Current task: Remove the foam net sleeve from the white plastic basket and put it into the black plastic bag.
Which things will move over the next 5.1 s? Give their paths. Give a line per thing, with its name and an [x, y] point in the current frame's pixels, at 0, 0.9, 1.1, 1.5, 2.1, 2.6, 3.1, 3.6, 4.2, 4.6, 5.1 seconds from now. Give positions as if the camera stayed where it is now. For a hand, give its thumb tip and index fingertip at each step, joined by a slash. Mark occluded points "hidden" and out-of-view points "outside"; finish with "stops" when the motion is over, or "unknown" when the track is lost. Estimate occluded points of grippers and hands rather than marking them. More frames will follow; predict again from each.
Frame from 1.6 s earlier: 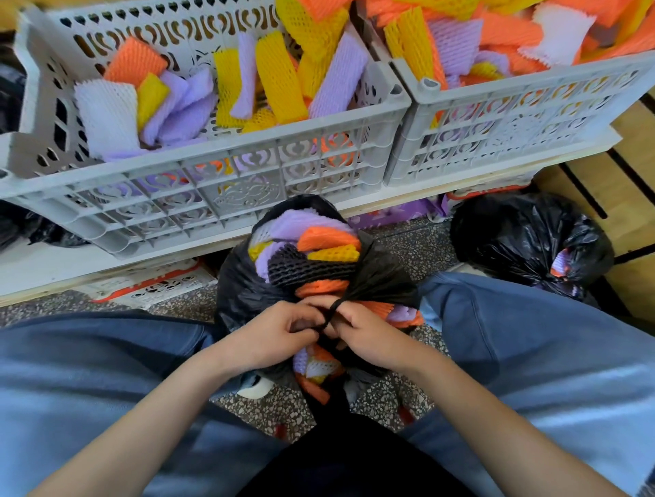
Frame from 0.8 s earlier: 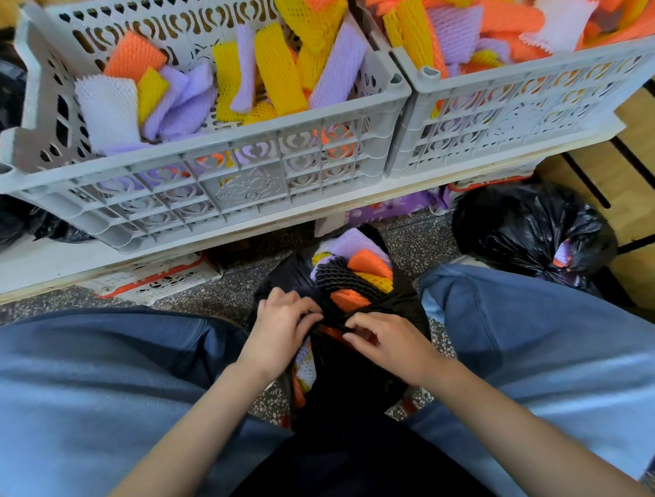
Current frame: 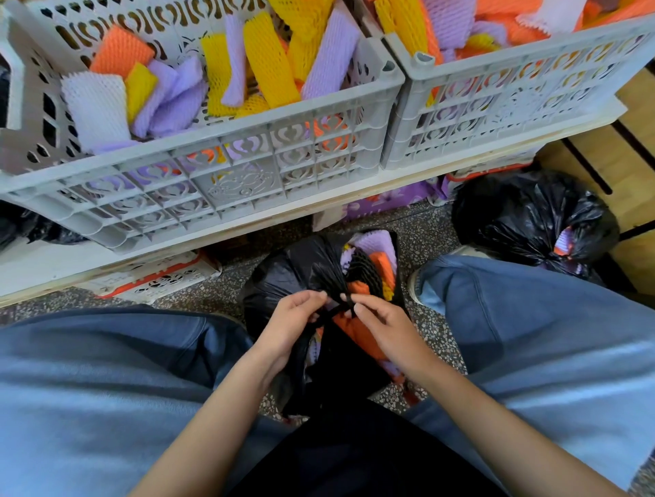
filled black plastic bag: [325, 313] [346, 308] [350, 292] [361, 310] [373, 270] [431, 261] [424, 202] stops
bunch of purple, orange and yellow foam sleeves: [234, 61] [234, 61] [234, 61] [234, 61] [234, 61] [234, 61] [234, 61] [234, 61] [231, 40] outside [103, 4]
left hand: [325, 294]/[335, 305] [334, 309]/[334, 312] [326, 305]/[325, 308] [327, 290]/[322, 292] [383, 245]/[389, 238] [350, 130]/[359, 89] [327, 117]/[330, 94] [242, 37]/[227, 11] [223, 50]/[216, 49] outside outside
right hand: [353, 308]/[340, 300] [339, 313]/[336, 301] [338, 311]/[341, 308] [344, 317]/[350, 315] [396, 265]/[410, 260] [444, 235]/[453, 230] [437, 135]/[435, 119] [310, 1]/outside outside outside [241, 60]/[222, 25]

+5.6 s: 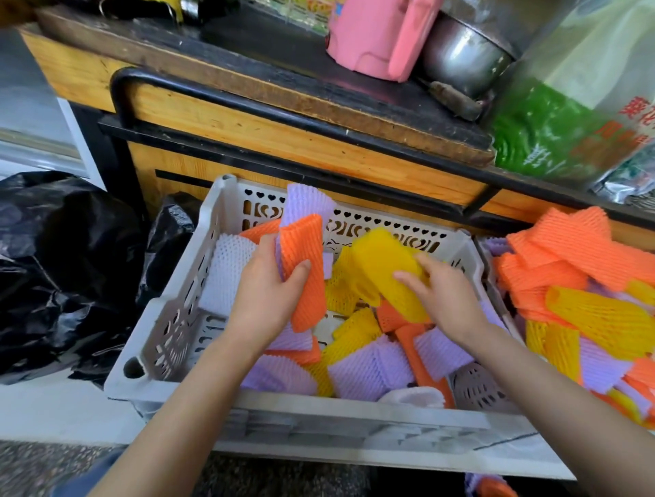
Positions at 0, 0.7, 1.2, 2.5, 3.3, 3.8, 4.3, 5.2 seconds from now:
open black plastic bag: [61, 272] [61, 272] [61, 272] [61, 272] [61, 272] [32, 254] [45, 134] [335, 290]
bunch of purple, orange and yellow foam sleeves: [303, 256] [299, 257] [266, 231] [307, 227] [255, 214] [250, 225] [424, 176] [504, 212]
left hand: [308, 255]/[297, 237] [306, 264]/[279, 232] [270, 237]/[244, 209] [297, 263]/[301, 228] [82, 267]/[54, 224] [5, 182]/[11, 169] [312, 5]/outside [270, 282]/[268, 254]
right hand: [393, 270]/[401, 272] [363, 270]/[363, 241] [355, 252]/[358, 243] [295, 266]/[320, 230] [217, 242]/[261, 205] [200, 255]/[249, 211] [428, 233]/[509, 177] [568, 299]/[641, 229]

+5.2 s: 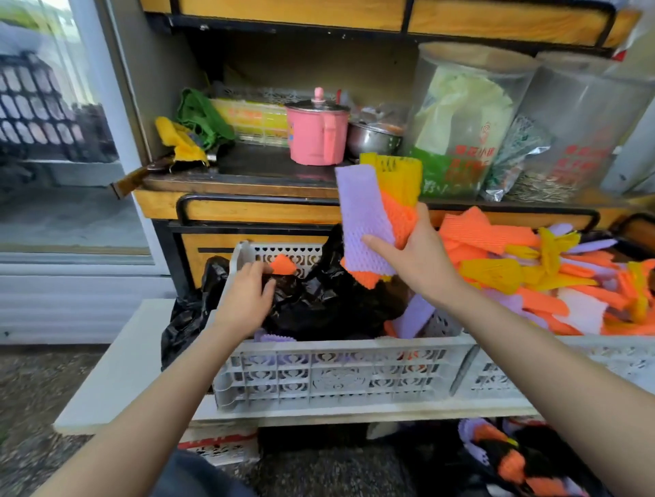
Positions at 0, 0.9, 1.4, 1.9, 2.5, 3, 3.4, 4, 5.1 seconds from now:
open black plastic bag: [327, 302] [342, 296] [328, 260] [314, 283] [314, 289] [328, 287] [355, 284] [373, 280] [373, 280]
bunch of purple, orange and yellow foam sleeves: [376, 217] [385, 292] [371, 249] [301, 277] [295, 302] stops
left hand: [273, 276]/[270, 265] [300, 234]/[303, 237] [285, 232]/[282, 228] [245, 249]/[246, 266] [245, 263]/[244, 275] [251, 259]/[250, 269] [282, 249]/[278, 265] [375, 254]/[360, 248] [462, 222]/[455, 222]
right hand: [366, 235]/[394, 208] [391, 306]/[394, 276] [372, 259]/[390, 235] [303, 277]/[314, 251] [337, 281]/[345, 268] [360, 237]/[362, 221] [430, 235]/[418, 229] [457, 273]/[454, 257] [529, 251]/[539, 246]

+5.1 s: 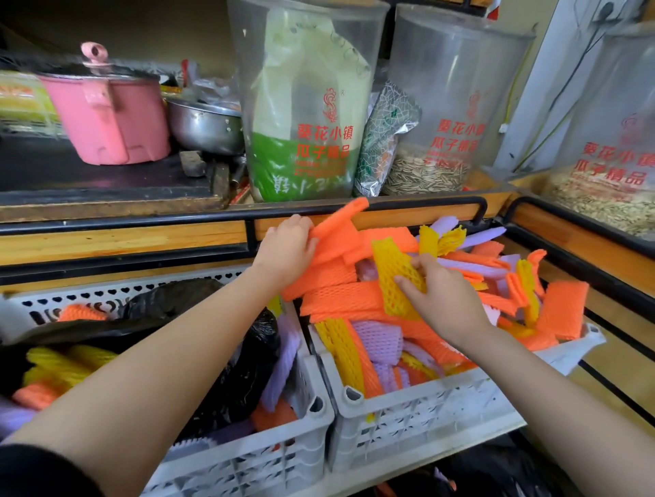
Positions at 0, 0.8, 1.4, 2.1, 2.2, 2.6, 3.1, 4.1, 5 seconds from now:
open black plastic bag: [164, 348] [164, 348] [164, 348] [164, 348] [164, 348] [164, 348] [91, 395] [129, 365] [104, 368]
bunch of orange and yellow foam sleeves: [358, 251] [384, 266] [393, 273] [311, 251] [283, 252] [148, 293] [138, 326] [90, 375] [117, 368]
bunch of orange, yellow and lilac foam sleeves: hidden hidden hidden hidden hidden hidden hidden [208, 354] [296, 322]
left hand: [316, 233]/[310, 233] [346, 298]/[349, 267] [314, 272]/[310, 252] [264, 298]/[262, 255] [231, 315]/[228, 262] outside/[11, 321] outside outside [294, 340]/[307, 313]
right hand: [396, 269]/[410, 259] [388, 266]/[392, 270] [400, 275]/[413, 267] [304, 249]/[300, 257] [249, 249]/[259, 249] [60, 317]/[94, 283] [83, 358]/[98, 306] [17, 390]/[21, 354] [341, 340]/[358, 294]

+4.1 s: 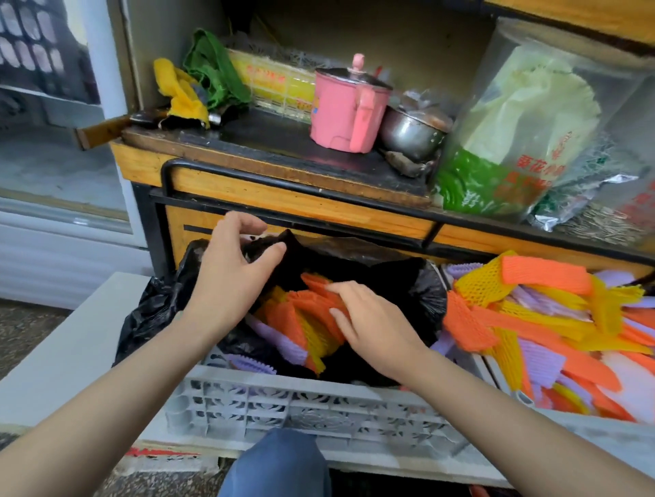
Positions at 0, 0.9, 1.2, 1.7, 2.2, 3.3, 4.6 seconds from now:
open black plastic bag: [333, 307] [298, 302] [298, 302] [298, 302] [298, 302] [365, 311] [319, 303]
bunch of orange and yellow foam sleeves: [319, 305] [334, 307] [334, 307] [334, 307] [334, 307] [334, 307] hidden
bunch of orange, yellow and lilac foam sleeves: [473, 323] [467, 321] [521, 320] [577, 287] [474, 270] [349, 237] [385, 331]
left hand: [283, 241]/[270, 232] [462, 335]/[474, 316] [507, 307]/[500, 308] [594, 331]/[549, 273] [499, 297]/[454, 251] [361, 252]/[324, 217] [438, 327]/[427, 310]
right hand: [329, 301]/[323, 278] [503, 350]/[524, 316] [540, 327]/[559, 310] [578, 292]/[597, 281] [514, 273]/[505, 248] [387, 321]/[389, 318] [500, 328]/[488, 328]

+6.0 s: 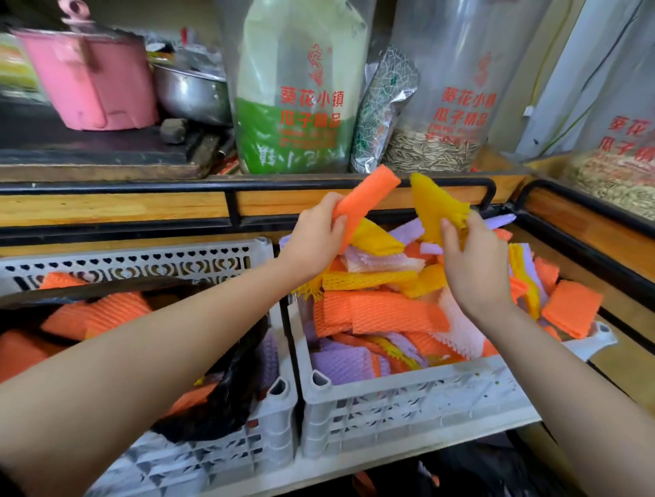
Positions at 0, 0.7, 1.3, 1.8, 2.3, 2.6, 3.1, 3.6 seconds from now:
open black plastic bag: [143, 348] [143, 348] [143, 348] [143, 348] [143, 348] [143, 348] [143, 348] [128, 341]
bunch of yellow, orange and purple foam sleeves: [374, 205] [275, 212] [278, 231] [297, 250] [273, 238] [246, 200] outside [51, 250]
left hand: [343, 211]/[348, 199] [259, 212]/[263, 204] [254, 230]/[258, 224] [265, 250]/[267, 241] [231, 232]/[229, 226] [203, 214]/[202, 206] outside/[2, 183] outside
right hand: [448, 219]/[451, 223] [285, 259]/[290, 243] [361, 266]/[384, 249] [344, 292]/[370, 265] [344, 268]/[366, 266] [289, 229]/[322, 192] outside [221, 348]/[242, 314]

